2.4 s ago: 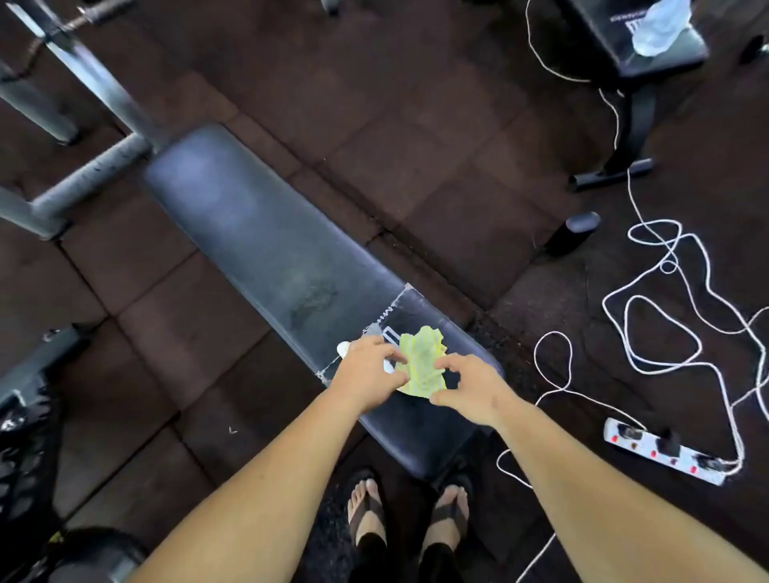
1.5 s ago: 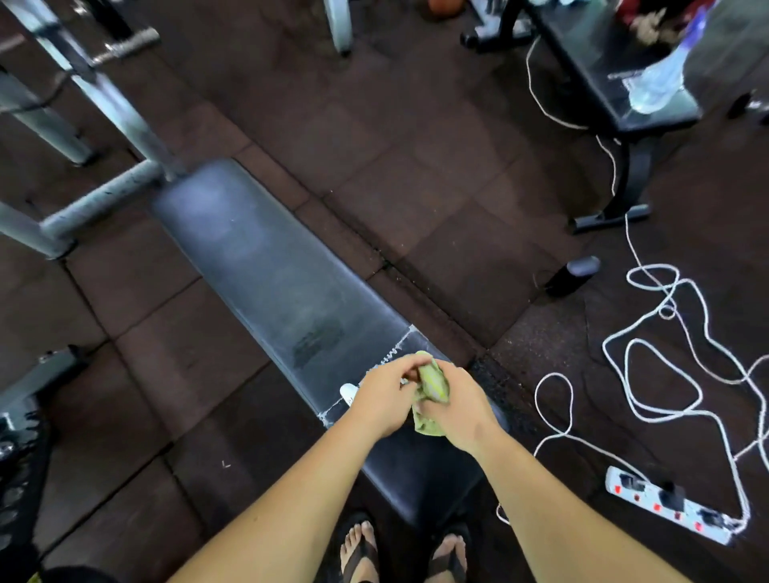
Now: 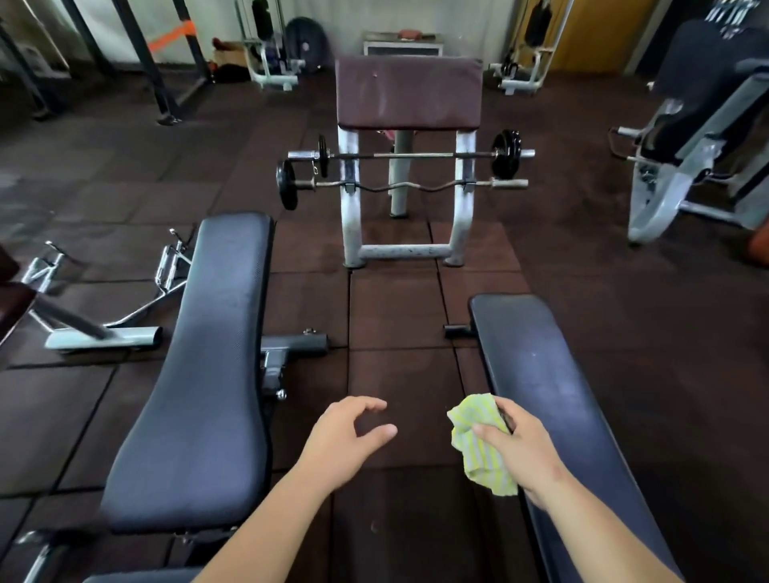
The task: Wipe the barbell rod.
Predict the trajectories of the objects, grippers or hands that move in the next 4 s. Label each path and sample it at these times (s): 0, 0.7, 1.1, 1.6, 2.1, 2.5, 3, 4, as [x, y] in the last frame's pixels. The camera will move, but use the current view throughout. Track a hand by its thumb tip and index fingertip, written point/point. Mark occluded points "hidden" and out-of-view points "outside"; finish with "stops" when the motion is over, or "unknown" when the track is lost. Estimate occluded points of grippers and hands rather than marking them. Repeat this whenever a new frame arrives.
yellow-green striped rag: [483, 442] [476, 282] [455, 199] [428, 153] [425, 132] [417, 124] [397, 142] [421, 155]
left hand: [393, 428]/[387, 404] [414, 263]/[409, 255] [396, 189]/[391, 184] [365, 133]/[364, 129] [379, 115]/[377, 113] [381, 123]/[378, 121] [372, 158]/[367, 151] [370, 157]/[367, 154]
right hand: [476, 433]/[475, 406] [471, 270]/[471, 252] [453, 194]/[454, 177] [427, 150]/[431, 140] [422, 128]/[426, 119] [415, 125]/[415, 114] [402, 147]/[400, 133] [413, 157]/[414, 152]

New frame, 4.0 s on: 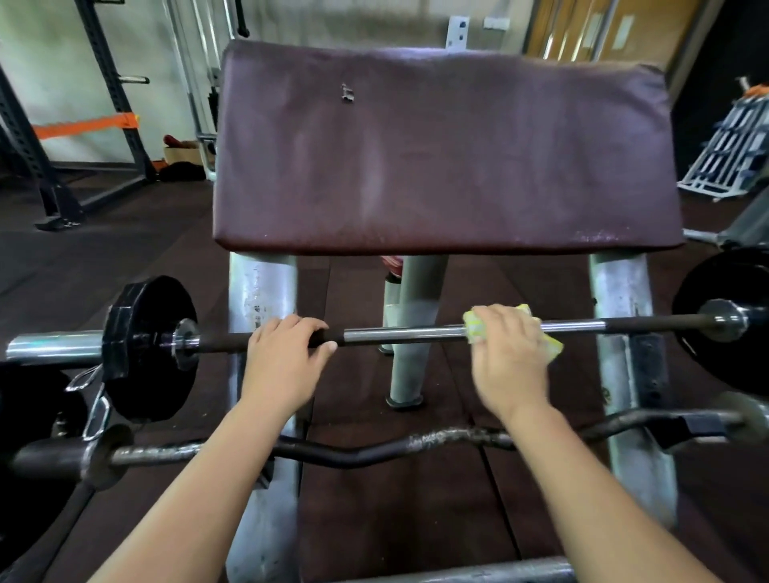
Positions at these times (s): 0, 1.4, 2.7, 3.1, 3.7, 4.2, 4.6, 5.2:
yellow-green striped rag: [511, 331] [535, 325] [447, 327] [356, 331] [265, 330] [341, 330] [444, 329] [489, 328]
left hand: [331, 340]/[324, 327] [414, 338]/[415, 320] [311, 339]/[322, 318] [290, 358]/[299, 324] [202, 373]/[192, 319] [285, 363]/[291, 332] [346, 352]/[352, 324] [399, 352]/[406, 325]
right hand: [482, 337]/[481, 316] [506, 331]/[498, 315] [432, 346]/[428, 311] [357, 357]/[339, 319] [228, 353]/[213, 324] [321, 351]/[311, 317] [418, 351]/[418, 311] [466, 347]/[459, 311]

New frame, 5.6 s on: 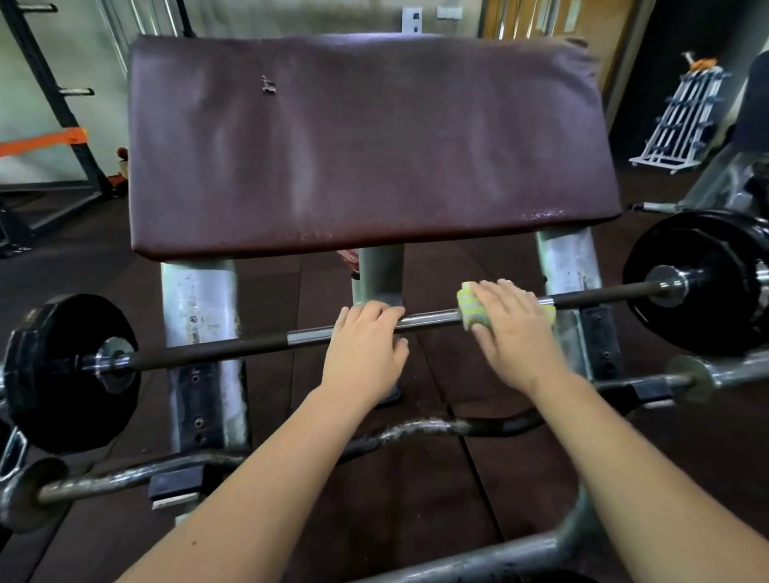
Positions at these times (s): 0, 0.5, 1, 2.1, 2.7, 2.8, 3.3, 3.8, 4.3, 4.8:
yellow-green striped rag: [499, 307] [562, 300] [605, 289] [456, 316] [285, 331] [283, 325] [253, 239] outside outside outside
left hand: [400, 338]/[397, 310] [439, 333]/[433, 304] [457, 334]/[455, 301] [339, 345]/[333, 312] [257, 364]/[260, 336] [258, 358]/[261, 332] [197, 261]/[191, 230] outside outside outside
right hand: [481, 328]/[478, 285] [546, 321]/[541, 282] [602, 302]/[606, 275] [423, 344]/[414, 303] [293, 357]/[273, 308] [295, 350]/[274, 300] [263, 272]/[257, 207] outside outside outside

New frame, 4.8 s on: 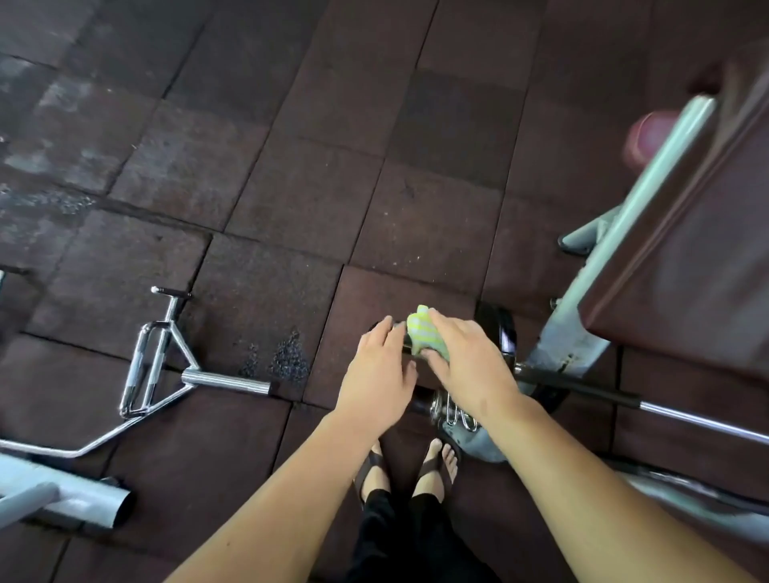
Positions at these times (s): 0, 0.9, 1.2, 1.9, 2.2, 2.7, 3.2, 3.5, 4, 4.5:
yellow-green striped rag: [427, 334] [422, 331] [421, 333] [428, 334] [425, 339] [424, 337] [421, 327] [421, 339] [528, 389] outside
left hand: [410, 359]/[403, 320] [385, 358]/[389, 313] [380, 356]/[386, 314] [386, 353]/[390, 314] [382, 348]/[390, 317] [379, 355]/[386, 322] [385, 355]/[395, 323] [387, 361]/[397, 328] [500, 371]/[500, 311] outside
right hand: [427, 350]/[434, 305] [423, 358]/[413, 299] [402, 362]/[398, 309] [416, 351]/[425, 307] [409, 371]/[409, 322] [413, 353]/[419, 316] [408, 328]/[417, 307] [425, 367]/[420, 321] [535, 432]/[533, 356] outside

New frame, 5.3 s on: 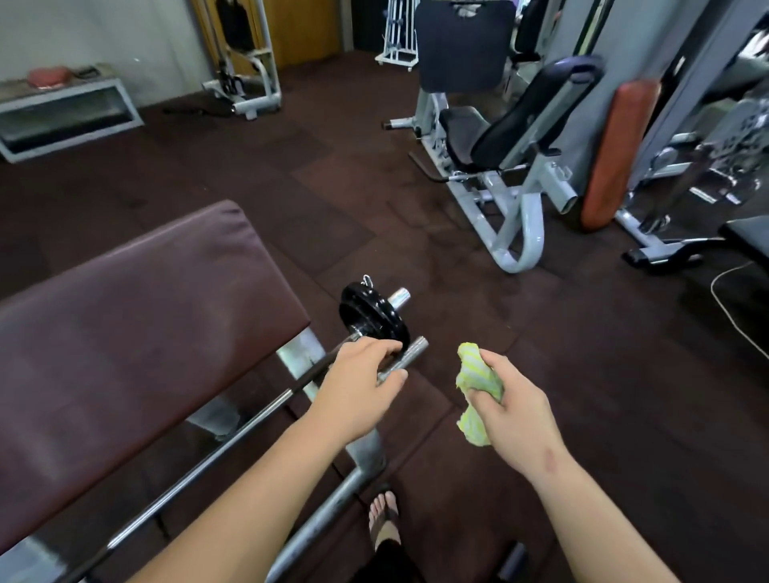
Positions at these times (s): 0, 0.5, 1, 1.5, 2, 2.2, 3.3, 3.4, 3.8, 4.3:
yellow-green striped rag: [478, 391] [438, 291] [414, 279] [397, 293] [397, 295] [402, 291] [395, 295] [394, 295] [389, 296] [395, 300]
left hand: [403, 364]/[401, 337] [391, 285]/[389, 271] [383, 283]/[374, 272] [391, 292]/[376, 277] stops
right hand: [475, 386]/[469, 349] [437, 293]/[429, 270] [417, 284]/[406, 265] [401, 308]/[383, 290] [397, 316]/[379, 297] [401, 305]/[386, 289] [391, 300]/[383, 290] [388, 303]/[379, 295] [384, 301]/[380, 293] [405, 315]/[387, 298]

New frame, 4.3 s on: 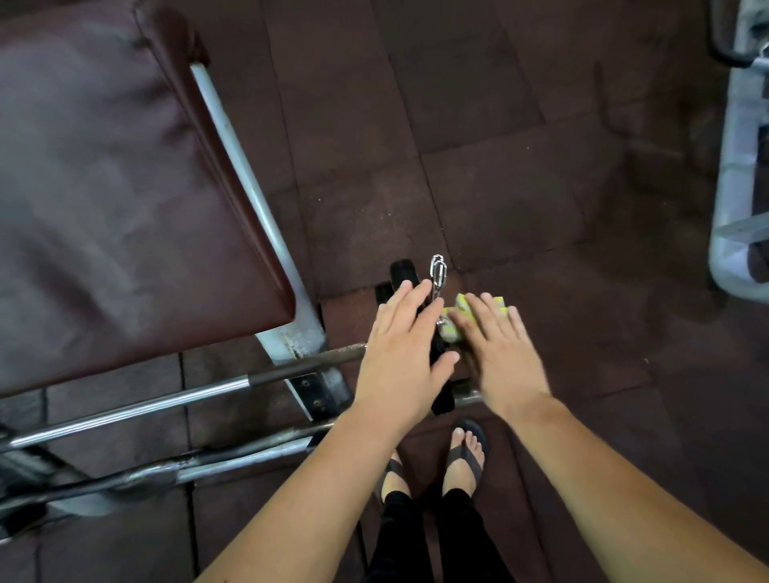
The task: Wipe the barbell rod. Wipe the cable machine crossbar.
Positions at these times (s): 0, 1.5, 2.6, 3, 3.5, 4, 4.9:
yellow-green striped rag: [472, 319] outside hidden hidden hidden hidden hidden
left hand: [453, 349]/[437, 296] outside unknown

